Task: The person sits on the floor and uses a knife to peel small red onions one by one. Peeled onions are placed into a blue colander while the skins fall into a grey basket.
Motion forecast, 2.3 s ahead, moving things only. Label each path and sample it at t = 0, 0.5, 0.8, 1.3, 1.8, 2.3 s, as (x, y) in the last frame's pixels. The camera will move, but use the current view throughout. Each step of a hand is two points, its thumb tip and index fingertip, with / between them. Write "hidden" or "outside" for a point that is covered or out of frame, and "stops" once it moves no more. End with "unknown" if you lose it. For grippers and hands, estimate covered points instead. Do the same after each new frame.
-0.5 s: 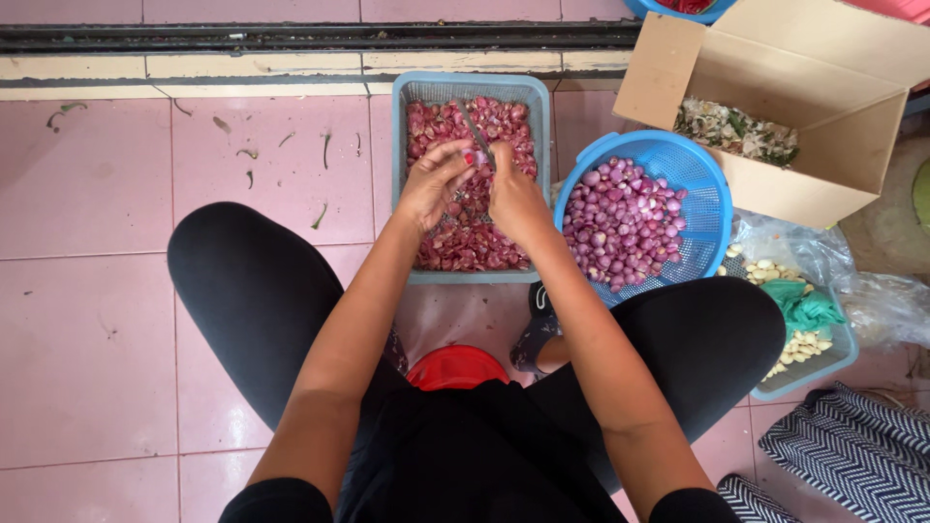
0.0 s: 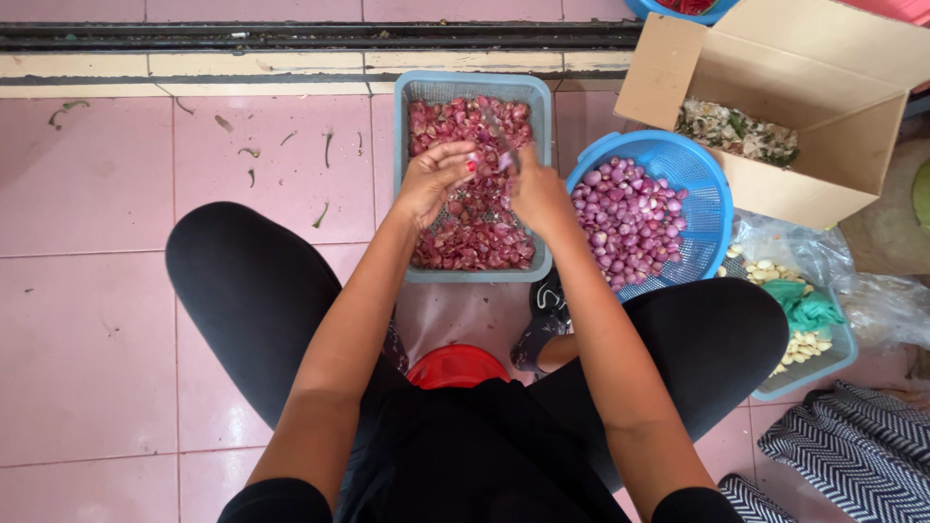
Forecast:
small kitchen knife: (503, 141) (480, 155) (477, 159) (477, 155) stops
right hand: (520, 180)/(525, 158) (497, 198)/(491, 161) (494, 201)/(492, 162) (492, 197)/(496, 158) (489, 191)/(489, 156) (493, 189)/(492, 158)

